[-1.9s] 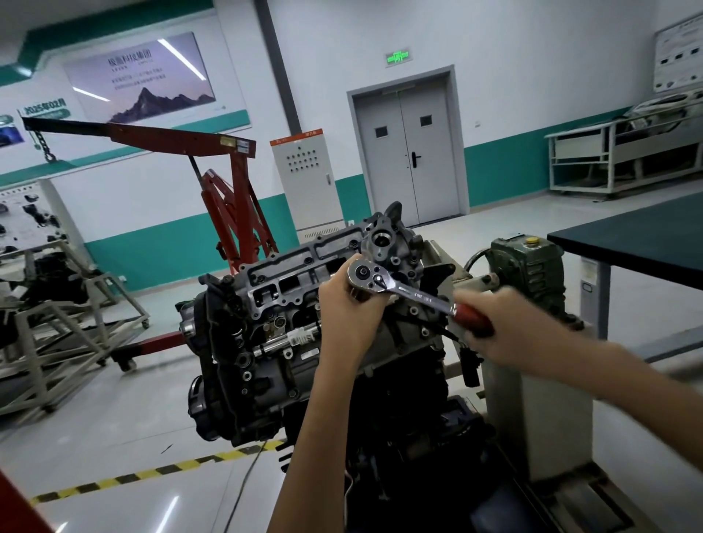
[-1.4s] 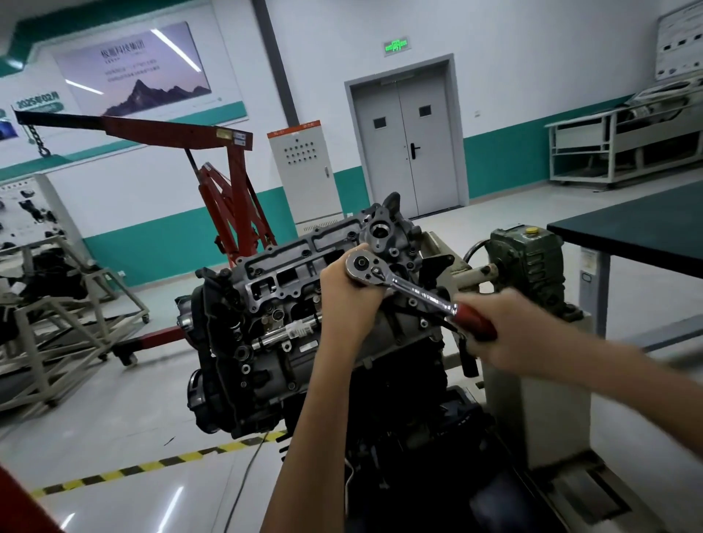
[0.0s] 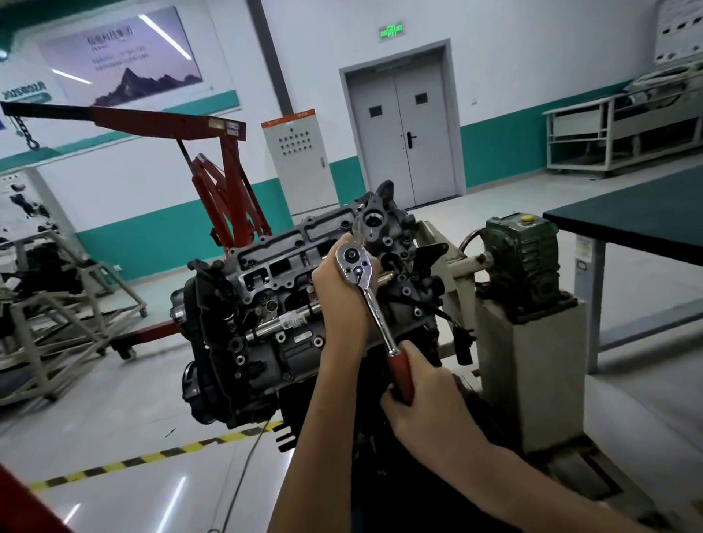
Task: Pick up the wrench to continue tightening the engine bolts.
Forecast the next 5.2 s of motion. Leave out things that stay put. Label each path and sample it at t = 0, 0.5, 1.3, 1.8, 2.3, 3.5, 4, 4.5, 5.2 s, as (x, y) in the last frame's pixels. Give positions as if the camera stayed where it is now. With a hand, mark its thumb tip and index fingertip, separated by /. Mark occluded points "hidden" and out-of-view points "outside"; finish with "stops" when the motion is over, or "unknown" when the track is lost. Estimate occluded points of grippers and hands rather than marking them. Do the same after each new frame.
ratchet wrench with red handle and extension: (378, 316) (408, 285) (408, 276) (403, 286) (381, 311) (410, 280) (383, 312) (412, 260) (418, 257)
right hand: (382, 393)/(383, 380) (451, 334)/(442, 318) (458, 315)/(444, 298) (447, 333)/(429, 311) (387, 388)/(390, 364) (460, 325)/(442, 312) (378, 397)/(377, 382) (466, 275)/(450, 263) (470, 275)/(457, 263)

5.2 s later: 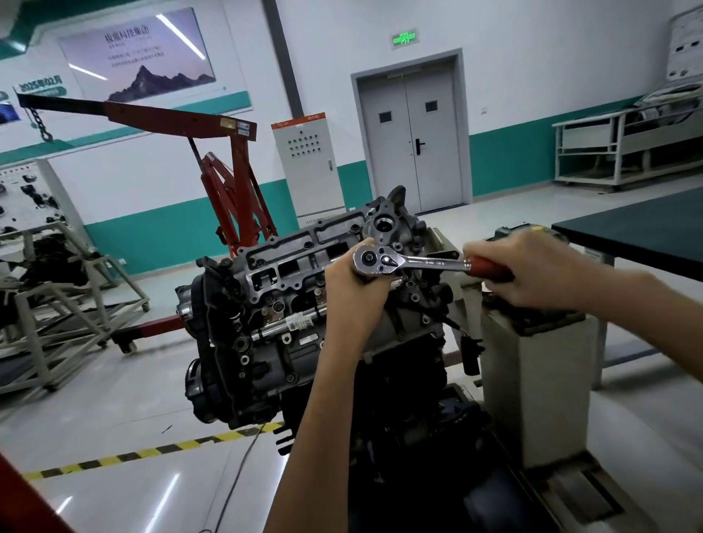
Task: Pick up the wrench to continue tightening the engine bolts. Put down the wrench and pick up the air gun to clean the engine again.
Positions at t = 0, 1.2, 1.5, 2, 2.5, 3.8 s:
ratchet wrench with red handle and extension: (431, 264) (397, 304) (421, 278) outside hidden outside
left hand: (388, 267)/(383, 278) (366, 257)/(375, 266) (378, 237)/(391, 239) (681, 146)/(655, 155) unknown
right hand: (483, 284)/(469, 272) (391, 353)/(426, 373) (417, 320)/(448, 348) outside unknown

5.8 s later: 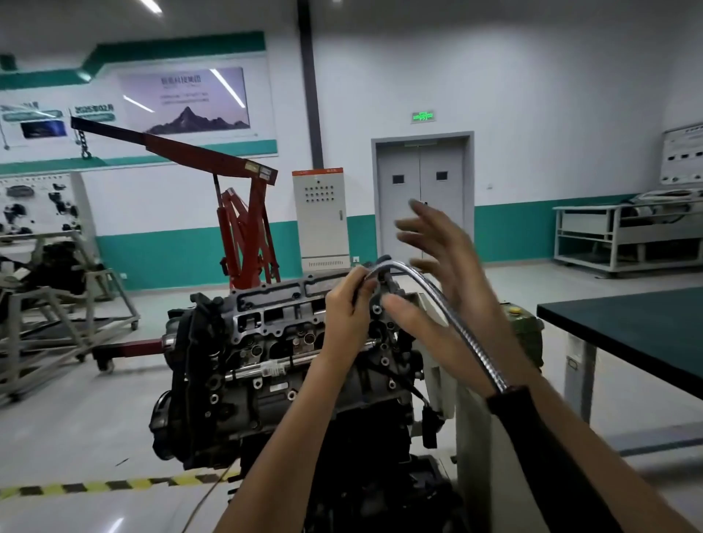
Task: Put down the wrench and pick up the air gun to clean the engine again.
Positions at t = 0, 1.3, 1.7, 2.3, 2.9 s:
flexible metal pickup tool with black handle: hidden (414, 344) (431, 335) (520, 290) (568, 266)

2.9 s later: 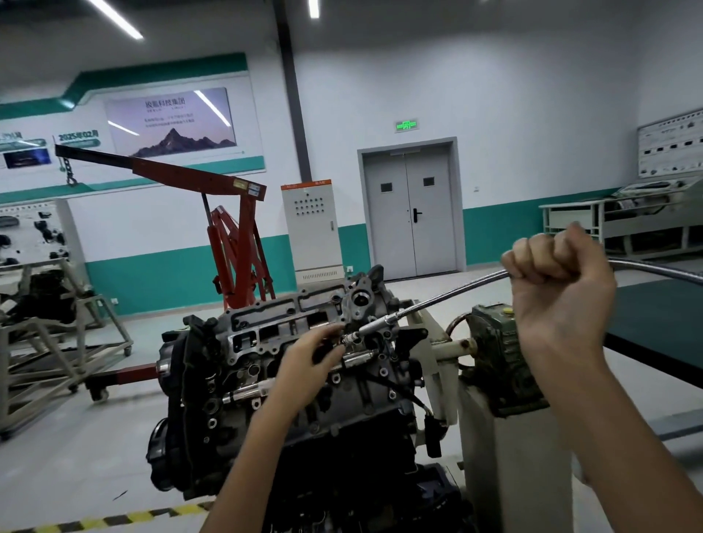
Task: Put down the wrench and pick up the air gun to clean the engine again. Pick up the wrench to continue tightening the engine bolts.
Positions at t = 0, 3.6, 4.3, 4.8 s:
flexible metal pickup tool with black handle: (555, 267) outside hidden hidden
spark plug: (347, 340) outside hidden hidden

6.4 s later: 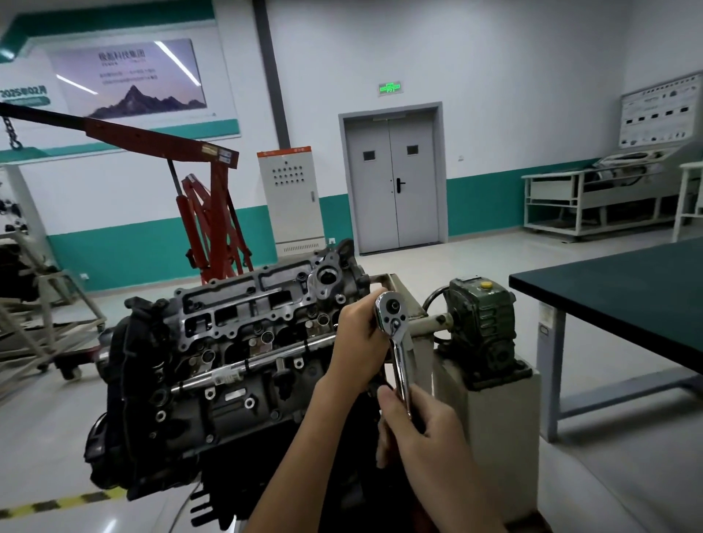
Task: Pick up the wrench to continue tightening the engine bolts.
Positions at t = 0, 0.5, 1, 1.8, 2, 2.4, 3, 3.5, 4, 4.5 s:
ratchet wrench with red handle and extension: (400, 368) (415, 348) (377, 365) (375, 370) (400, 362) (417, 352) (432, 327) (396, 365) (403, 372) (431, 326)
left hand: (388, 308)/(389, 322) (382, 309)/(398, 318) (390, 296)/(384, 314) (392, 305)/(382, 321) (383, 313)/(382, 320) (393, 317)/(390, 318) (400, 318)/(395, 319) (385, 319)/(381, 326) (401, 322)/(396, 317) (399, 315)/(395, 318)
right hand: (376, 387)/(385, 423) (428, 402)/(443, 411) (352, 421)/(359, 434) (351, 434)/(358, 448) (401, 420)/(409, 417) (427, 399)/(438, 398) (470, 355)/(475, 346) (392, 427)/(399, 431) (396, 429)/(403, 437) (469, 356)/(469, 343)

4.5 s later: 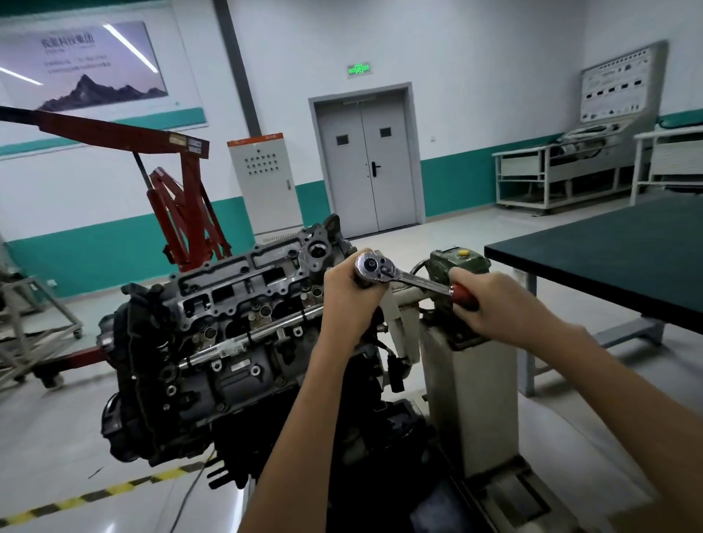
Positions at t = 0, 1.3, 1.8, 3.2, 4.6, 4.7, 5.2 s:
ratchet wrench with red handle and extension: (417, 282) (391, 318) (386, 320) (412, 286) (416, 300) (422, 284) (374, 326)
left hand: (389, 275)/(386, 275) (374, 281)/(374, 282) (375, 277)/(375, 280) (375, 275)/(375, 282) (380, 282)/(370, 290) (384, 280)/(373, 289) (370, 278)/(365, 282)
right hand: (452, 306)/(451, 295) (399, 377)/(398, 359) (383, 379)/(390, 368) (452, 319)/(445, 299) (450, 348)/(442, 325) (467, 319)/(458, 299) (364, 396)/(367, 381)

